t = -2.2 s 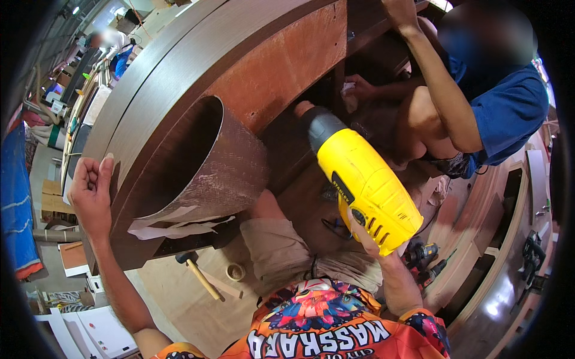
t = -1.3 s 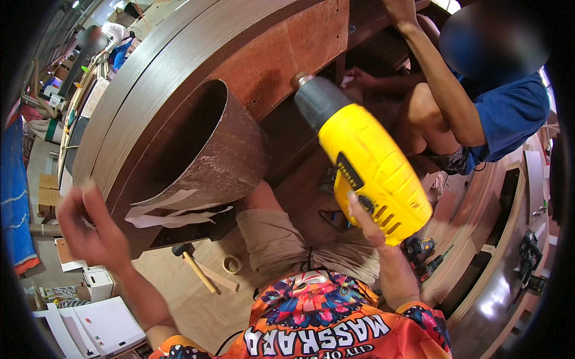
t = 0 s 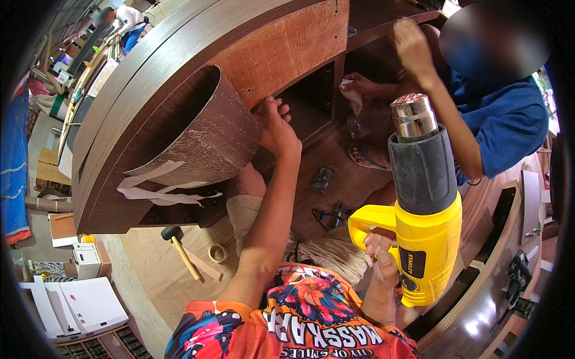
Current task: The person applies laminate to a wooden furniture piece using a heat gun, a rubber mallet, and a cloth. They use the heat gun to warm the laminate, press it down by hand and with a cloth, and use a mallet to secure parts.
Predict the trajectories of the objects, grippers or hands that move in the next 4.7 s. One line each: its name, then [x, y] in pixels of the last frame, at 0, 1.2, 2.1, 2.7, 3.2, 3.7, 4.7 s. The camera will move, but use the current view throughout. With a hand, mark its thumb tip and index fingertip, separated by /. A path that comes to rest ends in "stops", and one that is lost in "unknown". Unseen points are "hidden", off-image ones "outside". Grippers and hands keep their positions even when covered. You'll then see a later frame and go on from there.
yellow heat gun: [424, 220] [414, 209] [382, 186] [371, 133] [396, 148] [404, 204] [398, 136]
left hand: [268, 97]/[267, 100] [256, 92]/[265, 89] [312, 122]/[312, 123] [231, 218]/[234, 223] [301, 172]/[305, 162] [328, 19]/[331, 11] [296, 188]/[289, 187]
right hand: [374, 248]/[376, 238] [374, 247]/[378, 236] [355, 228]/[363, 214] [342, 169]/[364, 145] [358, 186]/[369, 170] [368, 237]/[379, 217] [381, 157]/[390, 146]

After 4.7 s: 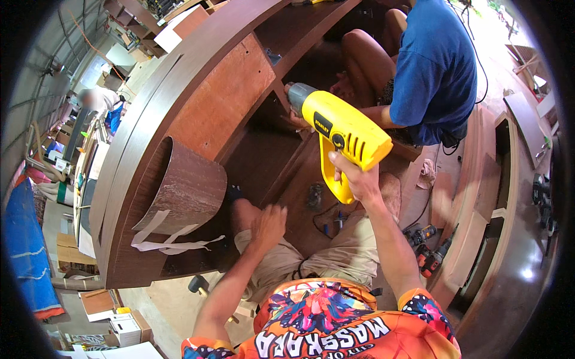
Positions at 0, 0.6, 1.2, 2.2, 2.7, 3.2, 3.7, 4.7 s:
yellow heat gun: [340, 130] [329, 106] [320, 73] [320, 101] [314, 98] [312, 101] [287, 135] [276, 135]
left hand: [284, 212]/[278, 213] [262, 253]/[258, 246] stops
right hand: [332, 156]/[338, 143] [321, 129]/[325, 125] [319, 102]/[321, 97] [319, 135]/[322, 123] [310, 135]/[317, 118] [311, 130]/[314, 119] [300, 168]/[300, 148] [289, 173]/[287, 138]

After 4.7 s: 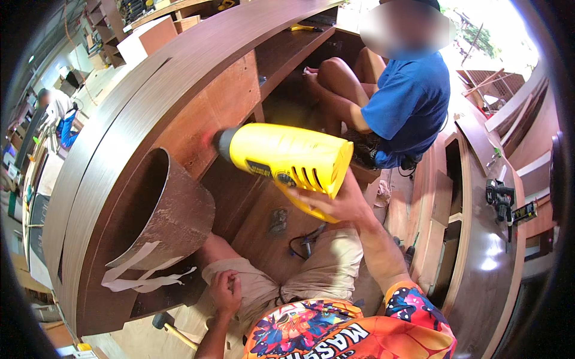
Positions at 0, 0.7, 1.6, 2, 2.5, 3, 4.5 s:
yellow heat gun: [283, 157] [318, 139] [300, 156] [301, 148] [302, 141] [304, 137] [295, 177]
right hand: [294, 195]/[296, 161] [314, 177]/[316, 167] [298, 192]/[298, 180] [297, 187]/[298, 176] [298, 182]/[300, 175] [298, 178]/[300, 172] [296, 208]/[296, 197]

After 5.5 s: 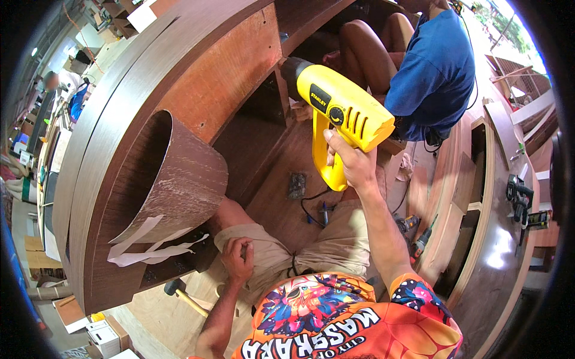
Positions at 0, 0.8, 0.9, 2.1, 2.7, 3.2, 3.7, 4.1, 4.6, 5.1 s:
yellow heat gun: [340, 106] [323, 120] [321, 122] [355, 83] [326, 116] [331, 121] [339, 99] [341, 92] [344, 88] [343, 87]
right hand: [327, 134]/[330, 130] [323, 172]/[322, 151] [321, 170]/[317, 151] [338, 124]/[343, 118] [323, 149]/[324, 145] [327, 151]/[329, 145] [330, 128]/[334, 126] [333, 121]/[335, 117] [338, 113]/[339, 112] [337, 114]/[339, 113]

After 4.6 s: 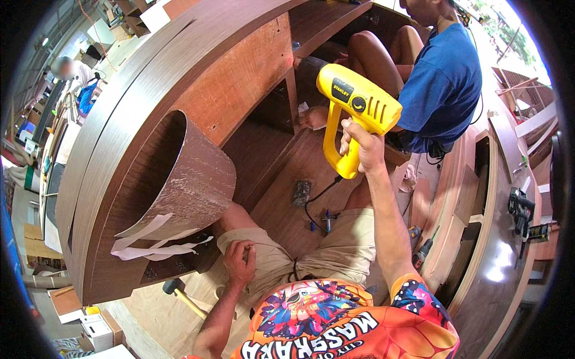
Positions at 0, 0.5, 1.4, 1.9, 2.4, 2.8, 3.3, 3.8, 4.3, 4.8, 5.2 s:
yellow heat gun: [353, 99] [352, 98] [359, 68] [337, 95] [320, 133] [300, 163] [340, 148] [311, 201] [313, 184] [315, 181] [318, 185]
left hand: [253, 249]/[251, 245] [253, 248]/[251, 245] [253, 247]/[251, 244] [253, 248]/[252, 245] [253, 248]/[252, 246] [253, 249]/[251, 245] [252, 249]/[251, 245] [255, 250]/[254, 246] [255, 250]/[253, 245] [224, 270]/[223, 264] [224, 263]/[220, 258]
right hand: [346, 123]/[347, 122] [345, 124]/[347, 123] [351, 97]/[352, 94] [334, 141]/[333, 132] [318, 184]/[317, 167] [308, 201]/[312, 176] [325, 182]/[331, 169] [315, 212]/[312, 215] [311, 198]/[317, 193] [302, 203]/[307, 202] [306, 196]/[317, 190]

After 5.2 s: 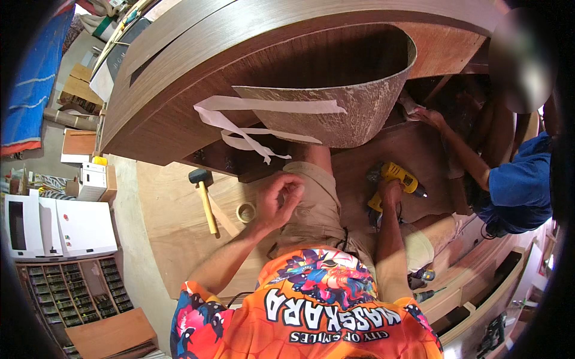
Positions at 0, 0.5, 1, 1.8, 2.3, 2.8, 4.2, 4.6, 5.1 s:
masking tape strip: [270, 106] [270, 106] [270, 106] [270, 106] [309, 107] [295, 117] [263, 131] [233, 144] [257, 188]
curled brown laminate sheet: [346, 109] [346, 109] [359, 85] [350, 105] [367, 88] [361, 98] [344, 105] [336, 113] [354, 112]
left hand: [300, 190]/[299, 182] [296, 141]/[286, 132] [296, 87]/[295, 76] [319, 82]/[316, 76] [326, 91]/[323, 82] [320, 95]/[319, 90] [339, 93]/[335, 84] [331, 88]/[324, 78] [340, 91]/[344, 76]
right hand: [382, 179]/[393, 181] [376, 140]/[391, 126] [331, 122]/[359, 123] [285, 159]/[295, 158] [334, 114]/[350, 114] [318, 128]/[334, 127] [258, 164]/[265, 168] [212, 194]/[217, 192] [239, 265]/[232, 251]

